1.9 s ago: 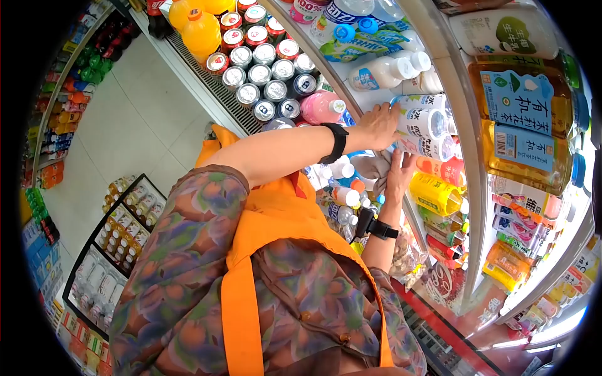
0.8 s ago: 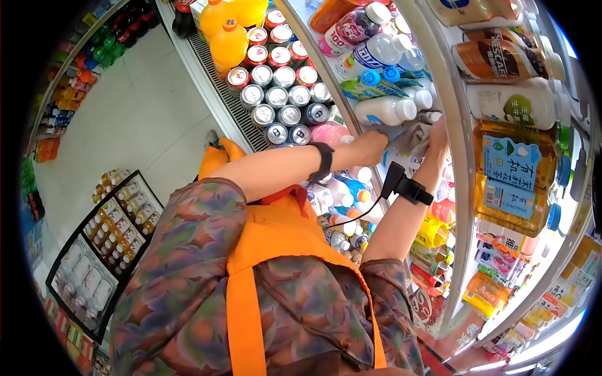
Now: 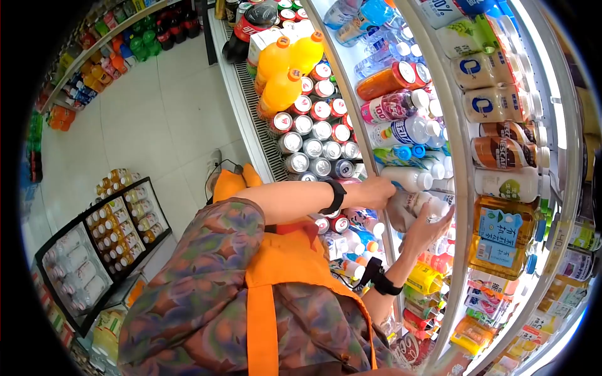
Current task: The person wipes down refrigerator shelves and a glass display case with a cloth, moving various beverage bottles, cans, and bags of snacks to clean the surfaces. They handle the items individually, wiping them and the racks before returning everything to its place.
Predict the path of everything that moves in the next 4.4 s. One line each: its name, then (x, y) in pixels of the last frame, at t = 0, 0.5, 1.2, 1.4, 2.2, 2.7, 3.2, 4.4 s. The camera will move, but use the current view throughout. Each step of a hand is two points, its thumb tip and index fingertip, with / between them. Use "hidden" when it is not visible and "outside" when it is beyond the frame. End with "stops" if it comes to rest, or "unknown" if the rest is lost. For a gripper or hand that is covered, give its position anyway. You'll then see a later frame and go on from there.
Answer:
gray cleaning cloth: (406, 209) (358, 79) (355, 51) (345, 48) (342, 40) (341, 33) hidden (336, 15)
light blue bottle with tall blue cap: (344, 10) (344, 10) (344, 10) (344, 10) (363, 5) (348, 10) outside outside
blue sports drink bottle with orange cap: (367, 22) (367, 22) (367, 22) (367, 22) (378, 30) (374, 27) (325, 2) outside
left hand: (383, 198)/(386, 197) (327, 89)/(333, 83) (282, 36)/(288, 34) (280, 28)/(286, 28) (342, 10)/outside (334, 8)/outside outside outside
right hand: (431, 206)/(452, 206) (380, 65)/(383, 62) (353, 49)/(364, 44) (349, 48)/(351, 43) (339, 30)/(351, 37) (336, 25)/(350, 30) (316, 2)/outside (344, 14)/(354, 13)

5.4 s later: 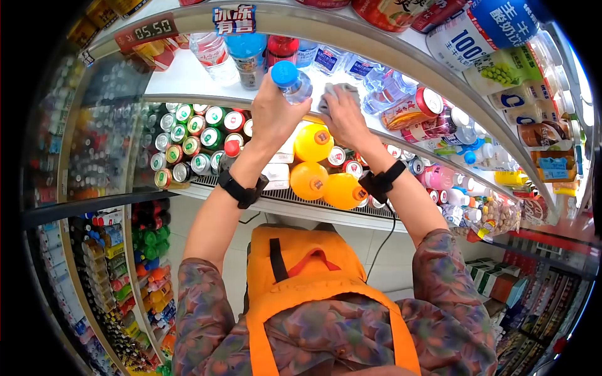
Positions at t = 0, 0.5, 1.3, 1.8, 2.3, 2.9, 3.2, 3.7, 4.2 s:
gray cleaning cloth: (339, 95) (335, 91) (352, 127) (335, 121) (318, 115) (339, 126) (291, 208) (157, 279) (113, 248)
light blue bottle with tall blue cap: (293, 83) (308, 67) (304, 69) stops
left hand: (309, 98)/(291, 70) (317, 90)/(294, 58) (321, 101)/(307, 92) (350, 95)/(330, 71) (295, 130)/(296, 121) (234, 239)/(235, 227) (190, 266)/(190, 252) (141, 274)/(138, 264) (75, 206)/(82, 201)
right hand: (322, 116)/(324, 97) (337, 96)/(337, 81) (346, 109)/(335, 91) (340, 118)/(341, 102) (321, 114)/(311, 101) (342, 111)/(326, 107) (297, 191)/(278, 173) (154, 265)/(145, 261) (107, 234)/(108, 238)

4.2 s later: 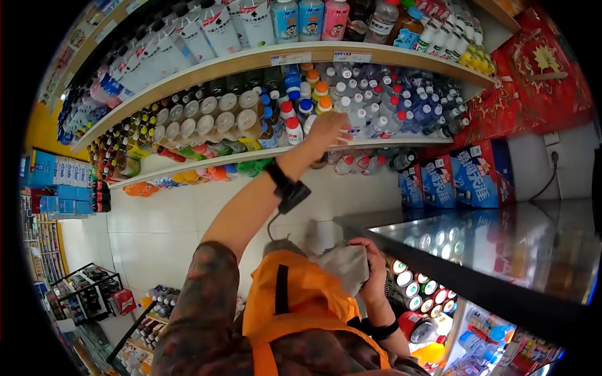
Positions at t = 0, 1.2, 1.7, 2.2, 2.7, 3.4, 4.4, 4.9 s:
gray cleaning cloth: (343, 266) (353, 226) (338, 325) outside outside outside outside outside
clear soda water bottle with portrait label: hidden (354, 133) (335, 276) (379, 367) outside outside hidden hidden
left hand: (346, 114)/(347, 122) (320, 147)/(333, 146) (302, 247)/(325, 253) (407, 347)/(385, 345) outside outside (473, 370)/(480, 362) (429, 354)/(434, 351)
right hand: (361, 254)/(348, 248) (376, 191)/(380, 184) (388, 302)/(375, 281) outside/(373, 372) outside outside outside (400, 364)/(395, 356)

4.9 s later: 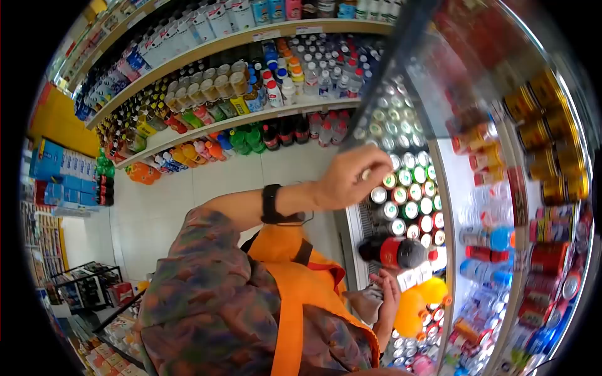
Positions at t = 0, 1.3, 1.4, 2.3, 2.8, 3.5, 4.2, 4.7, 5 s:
gray cleaning cloth: (365, 303) (304, 119) (308, 117) (297, 271) (304, 314) (398, 358) (405, 343) (327, 256) (267, 192)
clear soda water bottle with blue label: hidden (330, 53) (323, 66) (324, 200) (362, 277) (477, 334) hidden hidden hidden
left hand: (384, 171)/(388, 168) (317, 65)/(320, 72) (299, 76)/(302, 84) (329, 141)/(341, 143) (401, 247)/(390, 241) (482, 336)/(492, 327) (484, 320)/(494, 318) (373, 193)/(376, 187) (285, 107)/(290, 110)
right hand: (388, 278)/(381, 270) (321, 99)/(320, 109) (326, 93)/(332, 99) (311, 245)/(338, 224) (329, 304)/(353, 286) (424, 354)/(432, 341) (430, 333)/(428, 322) (338, 224)/(338, 210) (273, 162)/(272, 156)

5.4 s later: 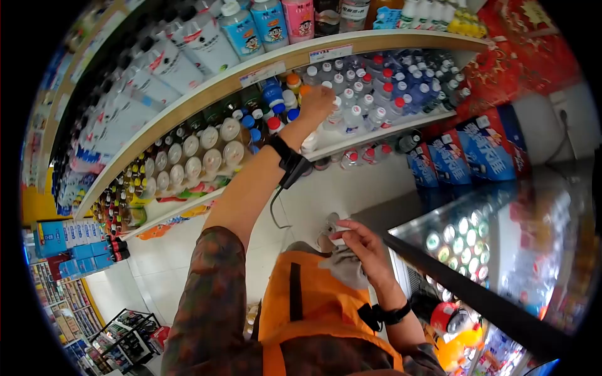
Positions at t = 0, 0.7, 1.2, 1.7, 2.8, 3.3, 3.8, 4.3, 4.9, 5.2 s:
gray cleaning cloth: (346, 266) (341, 164) (346, 160) (338, 168) (342, 169) (361, 149) (347, 192) (363, 304) (314, 304) (291, 303)
clear bottle with purple label: hidden hidden (343, 59) (320, 64) hidden (353, 63) hidden hidden hidden hidden
clear soda water bottle with blue label: hidden (358, 65) (358, 65) (358, 65) (363, 63) (369, 110) (364, 134) (359, 288) (284, 308) (267, 254)
left hand: (332, 92)/(334, 93) (331, 39)/(331, 42) (339, 64)/(340, 69) (321, 70)/(323, 72) (361, 69)/(369, 63) (361, 89)/(358, 91) (362, 110)/(361, 113) (363, 287)/(370, 246) (288, 309)/(294, 303) (284, 271)/(288, 270)
right hand: (345, 236)/(338, 224) (348, 148)/(343, 146) (353, 145)/(347, 142) (345, 154)/(338, 151) (349, 157)/(343, 154) (373, 137)/(384, 134) (352, 177)/(386, 153) (349, 313)/(373, 281) (283, 307)/(301, 270) (308, 259)/(293, 235)

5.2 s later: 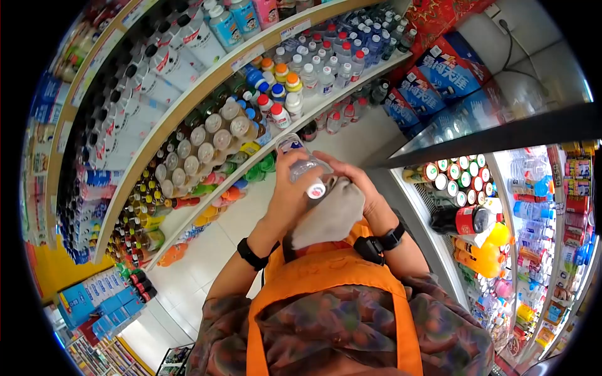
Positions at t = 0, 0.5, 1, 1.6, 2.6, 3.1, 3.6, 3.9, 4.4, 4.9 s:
gray cleaning cloth: (331, 212) (348, 101) (340, 67) (274, 53) (193, 46) (197, 44) (108, 67) (118, 78) (151, 94) (165, 75)
clear soda water bottle with blue label: (301, 164) (342, 77) (335, 52) hidden hidden hidden hidden hidden hidden hidden
left hand: (317, 183)/(322, 171) (299, 123)/(299, 102) (268, 121)/(265, 108) unknown
right hand: (333, 160)/(314, 155) (347, 67)/(337, 74) (332, 57)/(333, 45) (267, 29)/(266, 26) (172, 31)/(170, 25) (177, 31)/(169, 17) (97, 43)/(93, 36) (109, 49)/(107, 44) (144, 56)/(146, 51) (156, 44)/(158, 42)

